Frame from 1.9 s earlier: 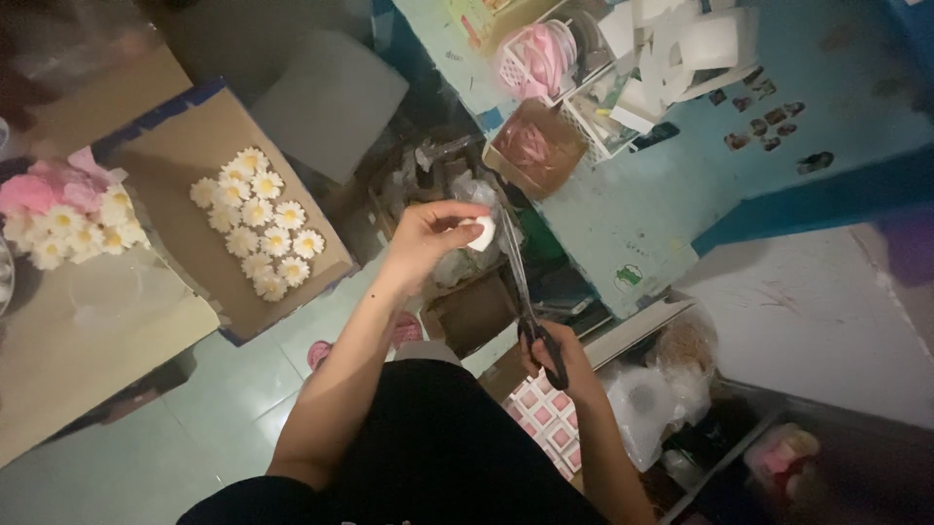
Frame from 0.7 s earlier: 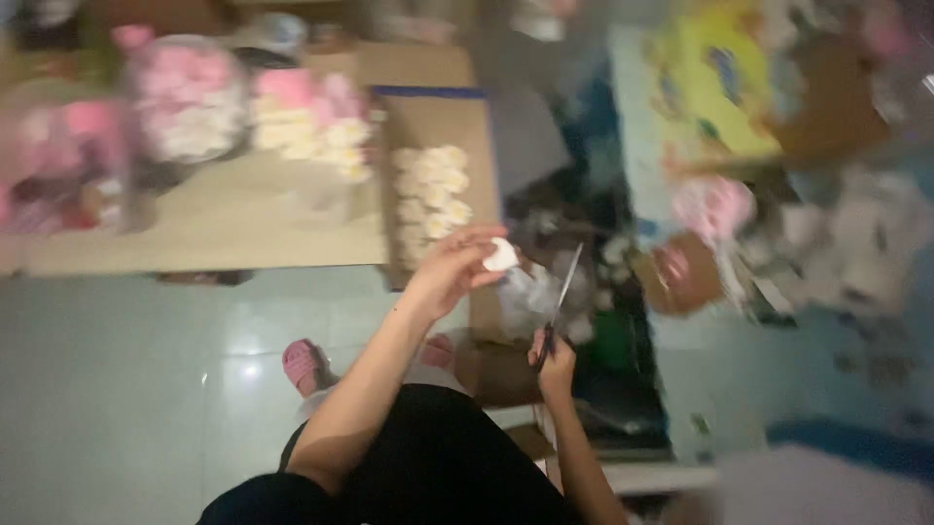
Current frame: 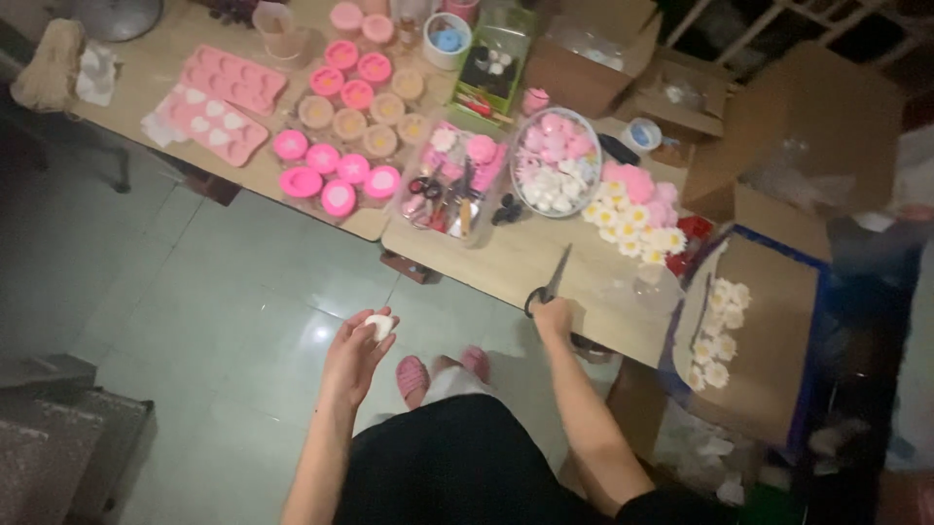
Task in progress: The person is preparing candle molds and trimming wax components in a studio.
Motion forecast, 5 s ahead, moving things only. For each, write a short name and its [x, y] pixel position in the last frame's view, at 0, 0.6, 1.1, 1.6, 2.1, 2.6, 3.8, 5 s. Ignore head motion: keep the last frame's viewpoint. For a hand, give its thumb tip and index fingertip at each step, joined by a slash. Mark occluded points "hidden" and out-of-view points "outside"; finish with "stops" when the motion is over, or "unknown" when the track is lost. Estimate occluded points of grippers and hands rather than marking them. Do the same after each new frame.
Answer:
black-handled scissors: [550, 287] [534, 264] stops
white wax heart: [379, 327] [423, 228] [576, 211] hidden hidden hidden hidden hidden
left hand: [370, 323]/[376, 310] [426, 234]/[423, 210] [285, 230]/[287, 222] unknown
right hand: [534, 304]/[540, 313] [429, 228]/[427, 224] [572, 205]/[582, 208] [507, 142]/[511, 145] [307, 160]/[310, 160] [297, 122]/[315, 129] [297, 29]/[306, 31] [300, 28]/[308, 31]

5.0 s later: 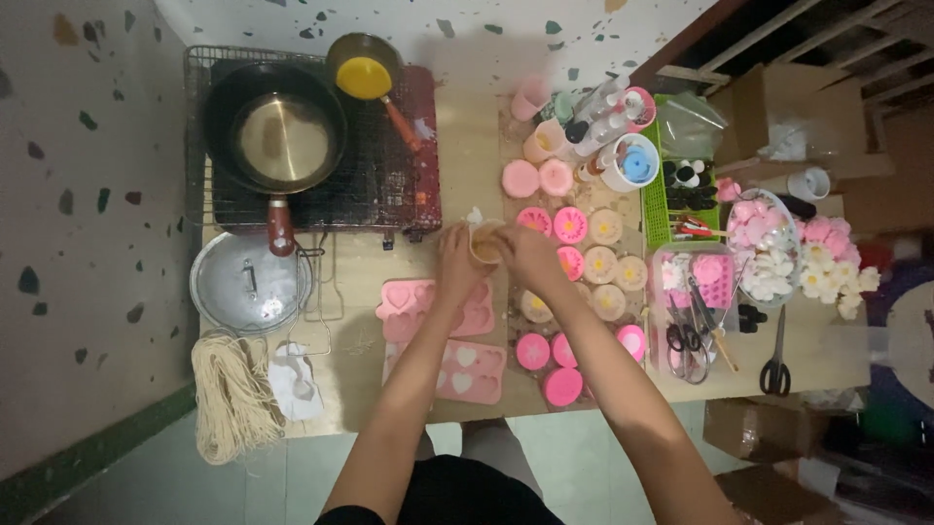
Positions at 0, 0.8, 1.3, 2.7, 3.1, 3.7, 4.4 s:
left hand: [495, 266]/[468, 224] [485, 268]/[469, 228] [487, 282]/[463, 251] unknown
right hand: [499, 244]/[498, 239] [496, 234]/[499, 227] [496, 238]/[496, 230] [557, 176]/[559, 173] [589, 204]/[594, 198] outside [444, 346]/[445, 338]

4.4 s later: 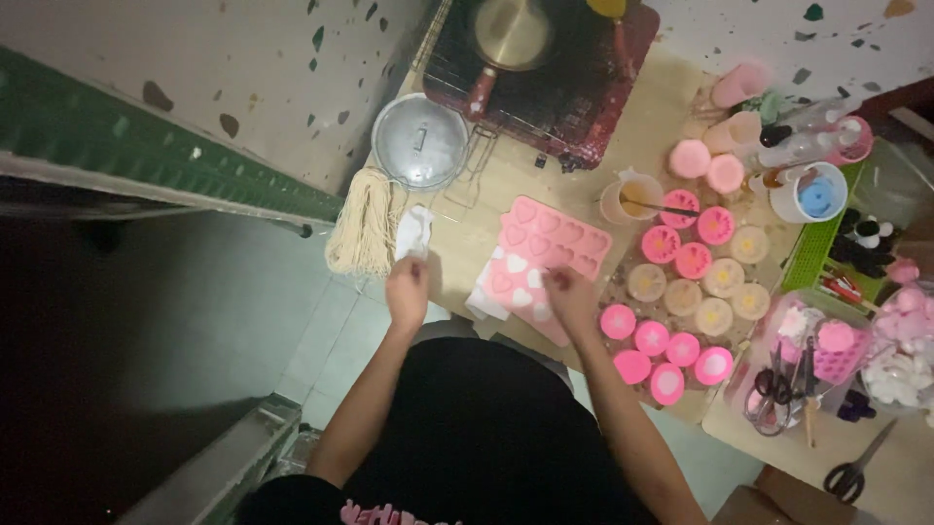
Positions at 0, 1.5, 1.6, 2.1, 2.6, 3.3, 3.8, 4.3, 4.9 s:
empty pink silicone heart mold: [555, 239] [555, 239] [555, 239] [541, 244] [569, 243] [585, 300] [588, 308] [589, 321] [578, 308]
left hand: [425, 266]/[424, 266] [452, 244]/[452, 245] [455, 243]/[455, 244] [497, 221]/[492, 204] [574, 234]/[558, 238] [618, 270]/[594, 266] [624, 286]/[606, 281] [623, 295]/[604, 290] [627, 276]/[600, 280]
right hand: [546, 278]/[549, 273] [466, 241]/[463, 238] [463, 239]/[462, 238] [516, 263]/[517, 256] [603, 314]/[606, 306] [654, 317]/[667, 316] [651, 335]/[665, 328] [641, 334]/[655, 321] [614, 305]/[625, 293]

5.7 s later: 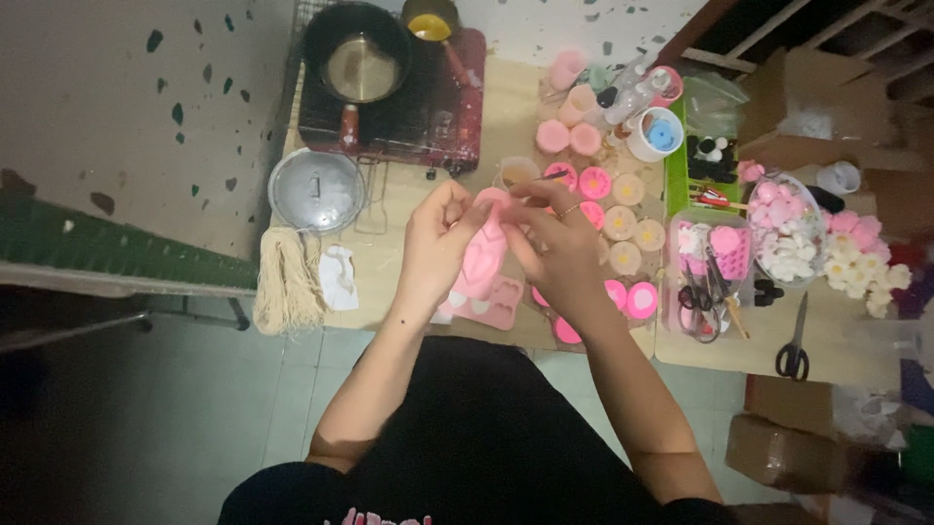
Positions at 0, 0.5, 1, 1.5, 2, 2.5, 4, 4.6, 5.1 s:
empty pink silicone heart mold: [485, 245] [430, 232] [360, 233] [381, 226] [496, 201] [568, 187] [556, 209] [548, 222] [539, 231]
left hand: [486, 206]/[472, 220] [418, 191]/[408, 207] [325, 200]/[323, 216] [347, 192]/[348, 206] [499, 164]/[483, 172] [533, 191]/[545, 172] [534, 220]/[542, 203] [525, 235]/[533, 210] [528, 238]/[528, 223]
right hand: [505, 229]/[506, 216] [468, 205]/[460, 187] [367, 251]/[365, 238] [391, 233]/[374, 232] [541, 214]/[543, 208] [597, 192]/[603, 185] [566, 224]/[613, 190] [554, 236]/[599, 211] [550, 238]/[604, 215]

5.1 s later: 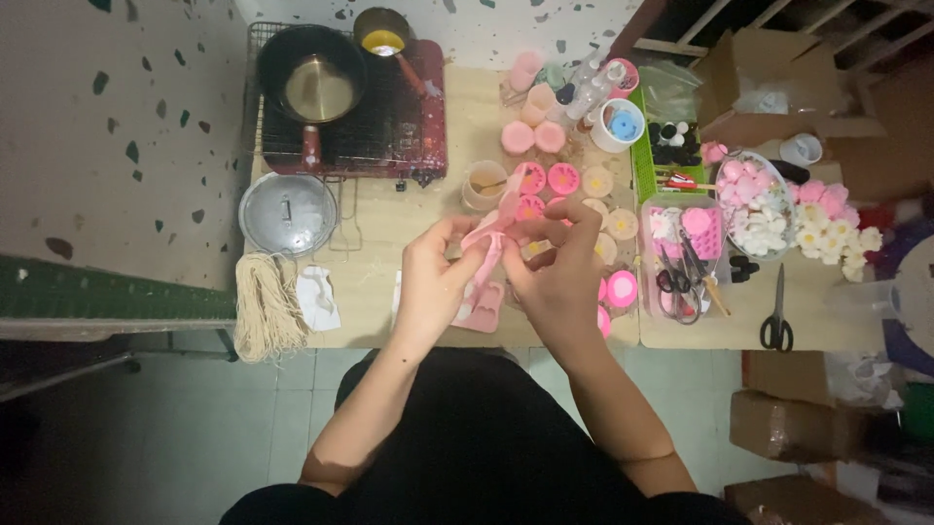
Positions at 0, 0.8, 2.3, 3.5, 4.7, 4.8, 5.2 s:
empty pink silicone heart mold: [493, 233] [497, 252] [493, 237] [372, 203] [294, 210] [301, 215] [272, 227]
left hand: [483, 241]/[483, 226] [469, 245]/[485, 228] [463, 227]/[454, 198] [367, 216]/[354, 190] [319, 238]/[272, 207] [323, 239]/[274, 210] [274, 241]/[249, 220]
right hand: [505, 238]/[553, 210] [545, 225]/[552, 192] [521, 225]/[523, 226] [432, 172]/[422, 176] [381, 249]/[377, 232] [385, 250]/[377, 235] [388, 257]/[387, 250]

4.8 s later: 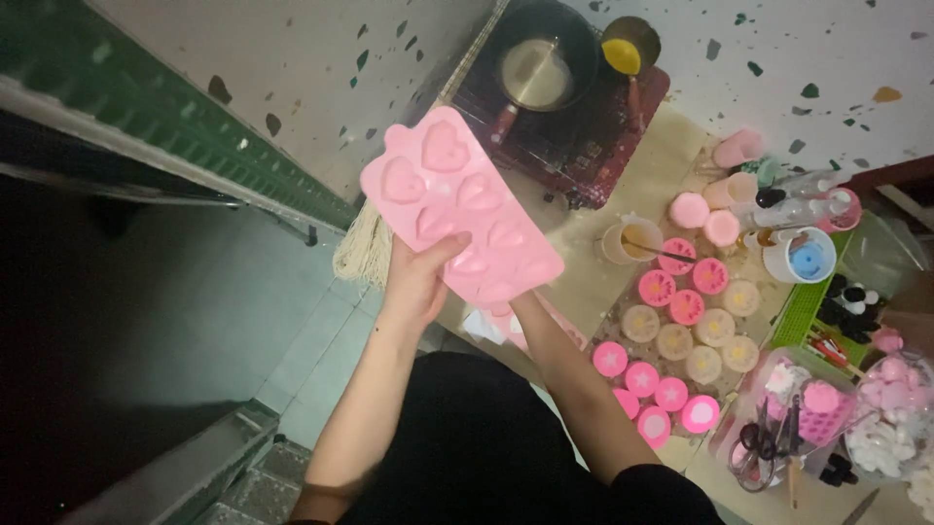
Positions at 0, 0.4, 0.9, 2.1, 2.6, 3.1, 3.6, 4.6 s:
empty pink silicone heart mold: [460, 207] [430, 203] [470, 212] [576, 265] [573, 258] [583, 265] [590, 282] [596, 276]
short candle wick: hidden hidden [585, 228] [645, 322] [635, 311] [639, 310] [640, 312] [630, 302]
left hand: [464, 241]/[440, 186] [425, 218]/[414, 182] [481, 226]/[467, 185] [576, 274]/[577, 258] [596, 291]/[596, 247] [600, 299]/[602, 262] [609, 302]/[599, 275] [600, 292]/[584, 282]
right hand: [489, 247]/[492, 229] [488, 254]/[491, 247] [586, 253]/[589, 240] [631, 316]/[658, 314] [637, 323]/[638, 296] [639, 317]/[667, 302] [632, 311]/[676, 310] [622, 301]/[671, 300]

